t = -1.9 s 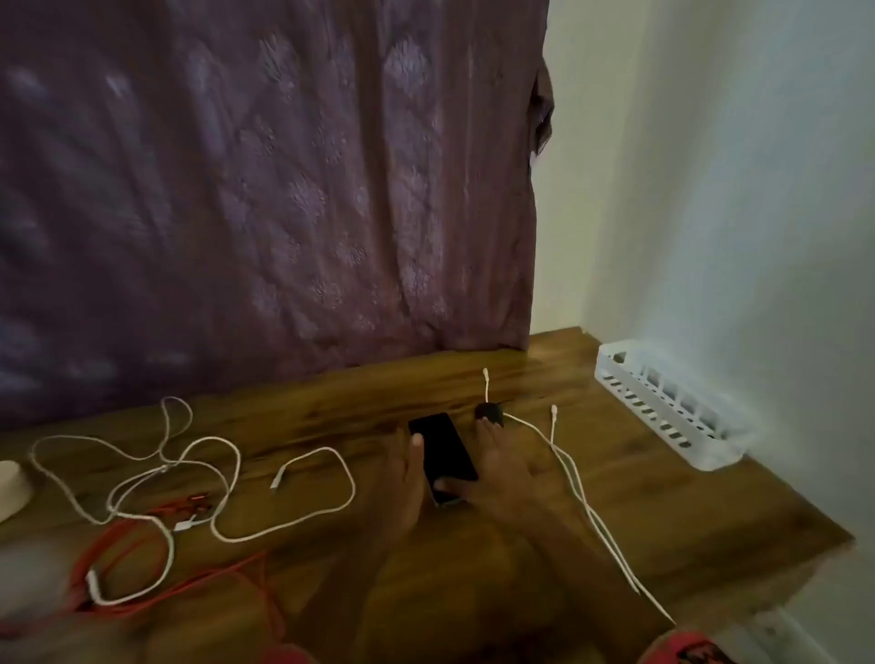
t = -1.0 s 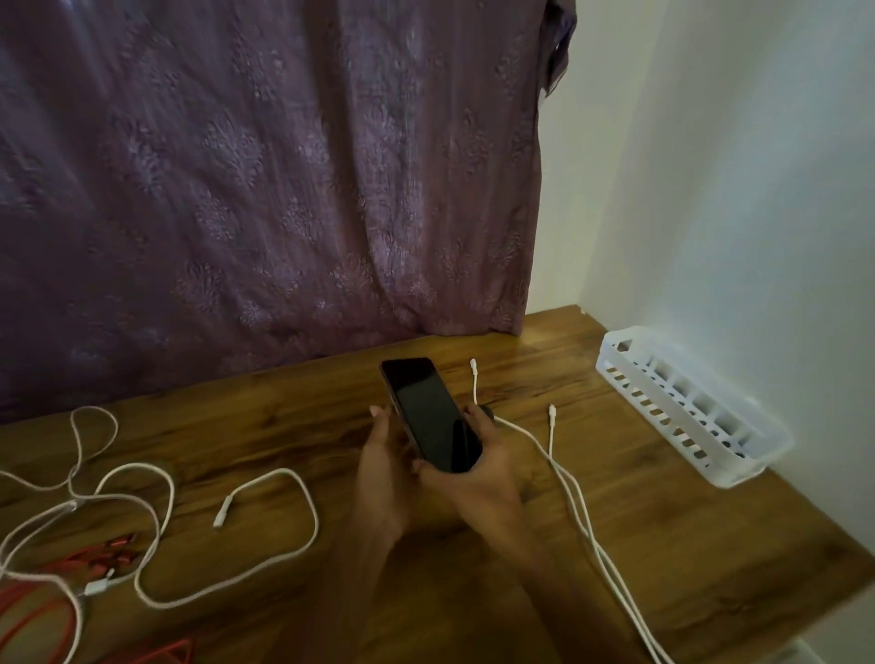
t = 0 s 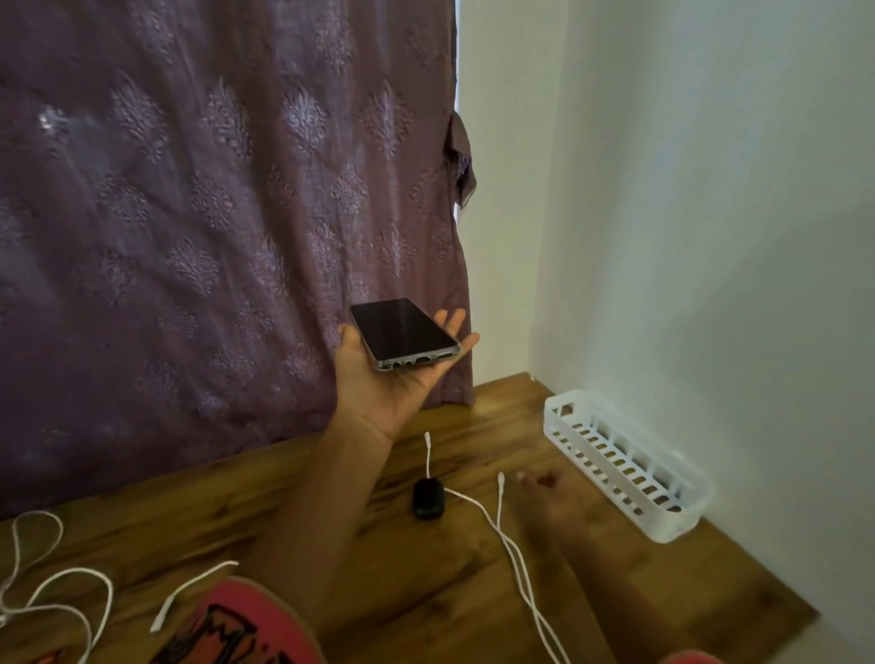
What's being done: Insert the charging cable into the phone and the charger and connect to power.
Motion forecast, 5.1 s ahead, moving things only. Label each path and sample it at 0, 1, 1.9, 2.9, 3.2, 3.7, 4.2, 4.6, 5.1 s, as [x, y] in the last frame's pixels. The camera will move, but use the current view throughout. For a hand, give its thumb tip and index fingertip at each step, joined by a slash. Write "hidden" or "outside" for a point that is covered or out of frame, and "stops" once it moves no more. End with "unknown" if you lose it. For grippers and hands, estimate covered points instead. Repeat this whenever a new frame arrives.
black smartphone: [403, 334] [408, 330] [423, 186] [427, 193] [423, 193] [419, 208] [393, 306] [359, 442] [358, 560]
white charging cable: [515, 561] [538, 459] [499, 205] [519, 219] [508, 232] [486, 230] [441, 456] [387, 582] outside
left hand: [355, 319]/[425, 313] [364, 305]/[426, 305] [365, 158]/[456, 166] [368, 161]/[462, 164] [370, 164]/[461, 169] [369, 182]/[459, 188] [339, 293]/[386, 296] [323, 441]/[345, 445] [330, 550]/[325, 549]
right hand: [517, 464]/[526, 481] [505, 353]/[513, 348] [466, 225]/[468, 228] [475, 238]/[479, 245] [466, 251]/[468, 259] [452, 255]/[452, 265] [447, 338]/[433, 340] [402, 484]/[392, 483] [404, 598]/[403, 587]

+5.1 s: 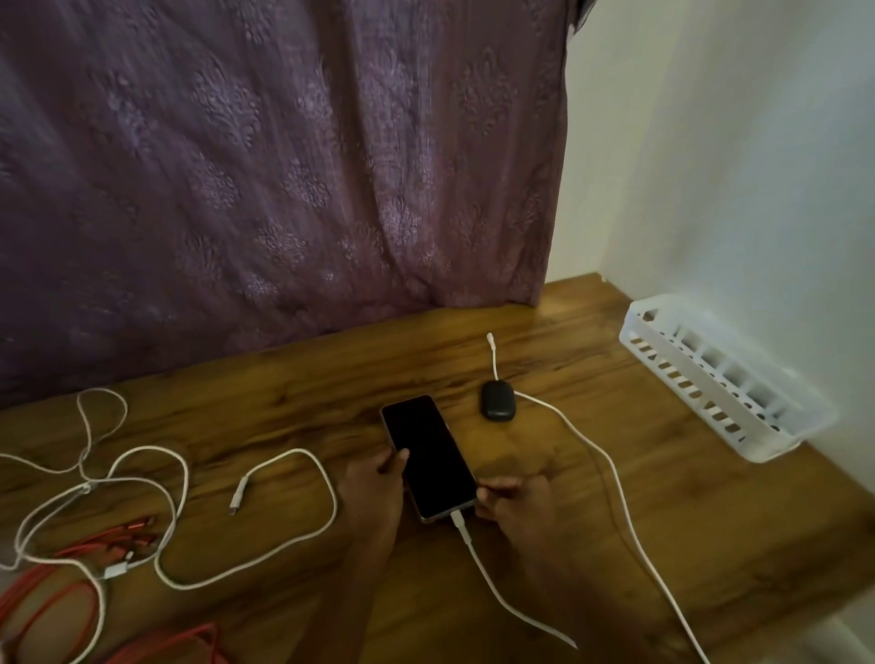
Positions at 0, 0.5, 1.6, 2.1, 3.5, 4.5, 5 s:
black earphone case: [498, 400] [498, 400] [500, 400] [519, 328] outside outside [703, 66]
white charging cable: [500, 600] outside stops
white charging cable: [599, 449] [599, 449] [494, 349] [611, 429] [867, 98] [761, 115] [690, 364]
left hand: [401, 446]/[394, 443] [404, 453]/[391, 443] [517, 406]/[485, 377] [534, 337]/[518, 308] outside outside [693, 106]/[682, 40]
right hand: [479, 495]/[476, 485] [477, 483]/[478, 470] [497, 362]/[504, 369] [578, 293]/[577, 287] outside [832, 100]/outside [779, 77]/[759, 82]

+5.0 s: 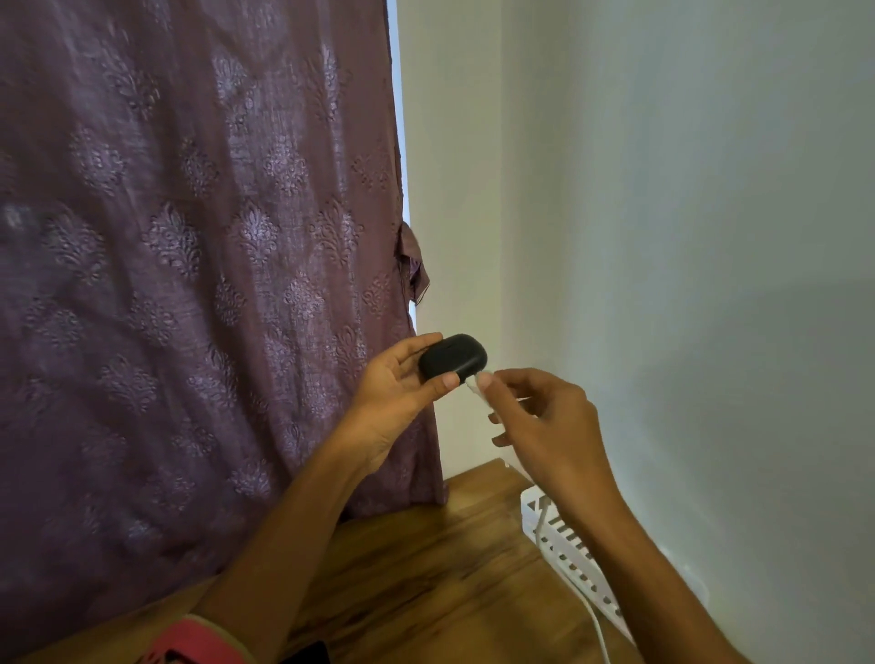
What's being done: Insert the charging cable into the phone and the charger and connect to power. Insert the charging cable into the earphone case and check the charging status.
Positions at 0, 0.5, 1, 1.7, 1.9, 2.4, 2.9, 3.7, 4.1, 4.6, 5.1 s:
black earphone case: [453, 359] [413, 529] [394, 612] stops
white charging cable: [554, 564] outside outside outside [560, 659] outside stops
left hand: [454, 382]/[444, 339] [412, 557]/[397, 519] [394, 623]/[372, 590] outside/[513, 616] outside outside outside outside outside outside outside/[343, 645]
right hand: [484, 374]/[488, 367] [434, 556]/[430, 539] [413, 626]/[412, 612] [533, 655]/[522, 629] outside outside outside outside outside outside outside

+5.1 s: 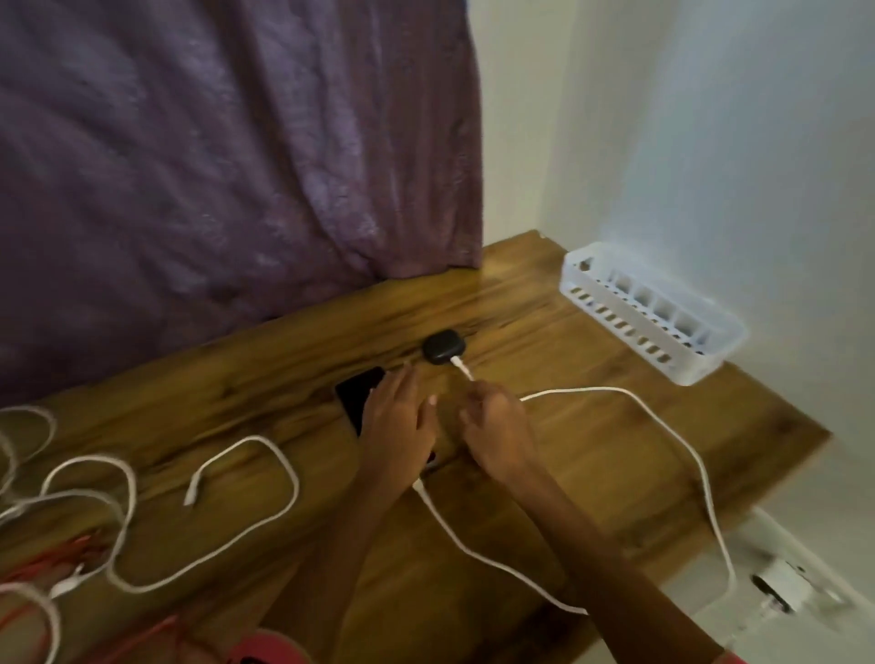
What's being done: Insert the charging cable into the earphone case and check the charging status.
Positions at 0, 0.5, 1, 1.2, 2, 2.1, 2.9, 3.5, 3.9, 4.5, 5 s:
black smartphone: [369, 404] [381, 428] [397, 347] [398, 257] outside outside outside outside outside outside outside
white charging cable: [485, 560] [485, 560] [465, 516] [455, 453] [429, 314] [427, 311] [426, 305] [430, 302] [434, 306] [443, 303] [446, 299]
left hand: [421, 393]/[407, 363] [358, 455]/[345, 431] [367, 370]/[357, 343] [366, 277]/[370, 241] outside outside outside outside outside outside outside
right hand: [457, 405]/[460, 384] [421, 427]/[410, 429] [441, 354]/[427, 336] [449, 272]/[435, 249] [489, 41]/outside [484, 33]/outside [471, 23]/outside [466, 18]/outside [462, 27]/outside [458, 27]/outside [449, 30]/outside

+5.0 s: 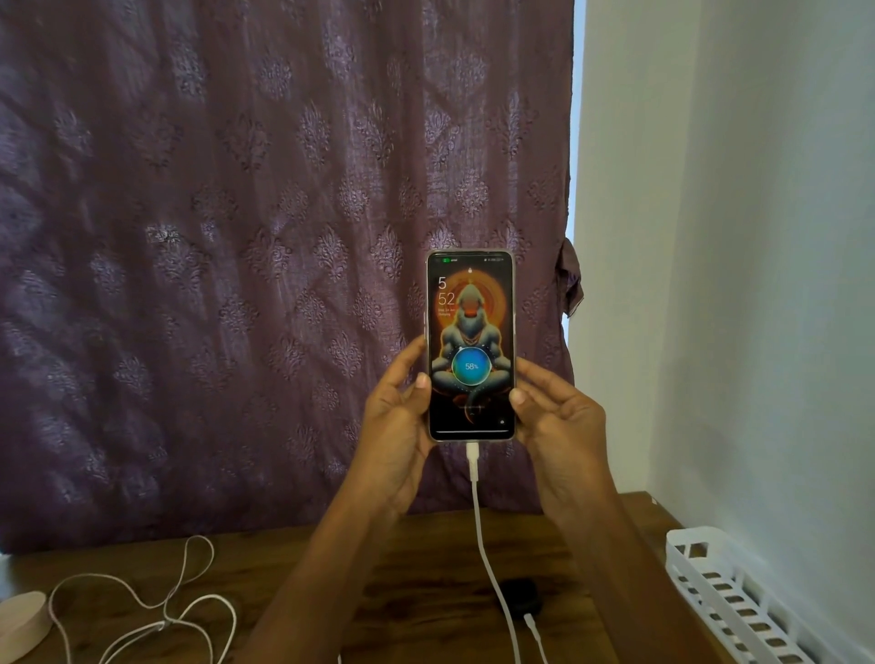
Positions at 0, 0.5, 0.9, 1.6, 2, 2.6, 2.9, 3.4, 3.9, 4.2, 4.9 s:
black smartphone: [470, 345] [459, 363] [445, 428] [432, 586] [435, 628] [436, 642] [461, 629] stops
black earphone case: [518, 598] [518, 598] [518, 598] [518, 598] [518, 598] [518, 598] [518, 598] [519, 601] [523, 563] [534, 484] [601, 398]
white charging cable: [483, 553] [470, 561] [447, 590] outside outside outside outside outside outside outside hidden
white charging cable: [537, 639] [537, 639] [537, 639] [537, 639] [537, 639] [537, 639] [537, 639] [616, 625] [548, 589] [555, 548] [624, 566]
left hand: [431, 373]/[435, 333] [424, 389]/[429, 353] [418, 451]/[427, 418] [409, 638]/[418, 601] outside/[416, 650] outside [439, 634]/[434, 604] [514, 609]/[497, 572] [513, 577]/[507, 537] [526, 501]/[522, 456] [583, 430]/[583, 368]
right hand: [506, 392]/[510, 357] [500, 407]/[502, 374] [489, 469]/[486, 438] [475, 649]/[468, 617] outside/[465, 662] outside [507, 623]/[503, 601] [543, 626]/[529, 576] [539, 589]/[535, 540] [554, 506]/[556, 450] [620, 431]/[633, 372]

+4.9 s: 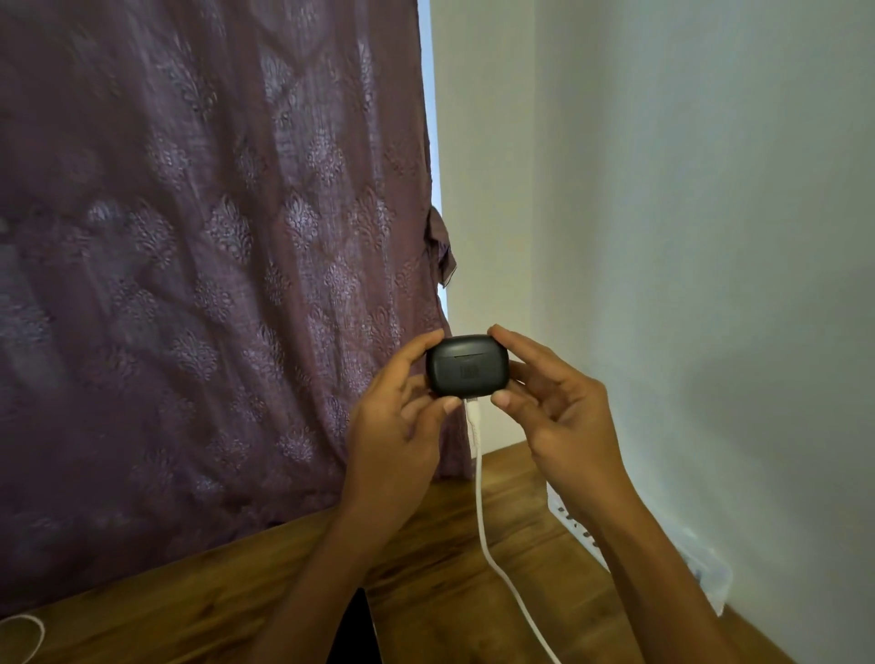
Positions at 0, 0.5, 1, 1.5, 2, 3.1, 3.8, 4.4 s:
black earphone case: [468, 366] [495, 359] [496, 356] [493, 354] [491, 354] [484, 363] [443, 452] [421, 585]
white charging cable: [485, 548] [522, 551] [522, 539] [519, 529] [513, 530] [509, 535] [449, 535] [424, 606]
left hand: [455, 400]/[447, 337] [479, 397]/[474, 329] [479, 392]/[474, 325] [477, 389]/[473, 320] [474, 390]/[471, 321] [466, 398]/[464, 332] [437, 482]/[427, 428] [412, 600]/[397, 556]
right hand: [490, 395]/[494, 335] [515, 389]/[527, 330] [514, 384]/[529, 327] [511, 384]/[523, 325] [509, 386]/[518, 328] [502, 391]/[512, 336] [465, 473]/[460, 421] [448, 605]/[429, 558]

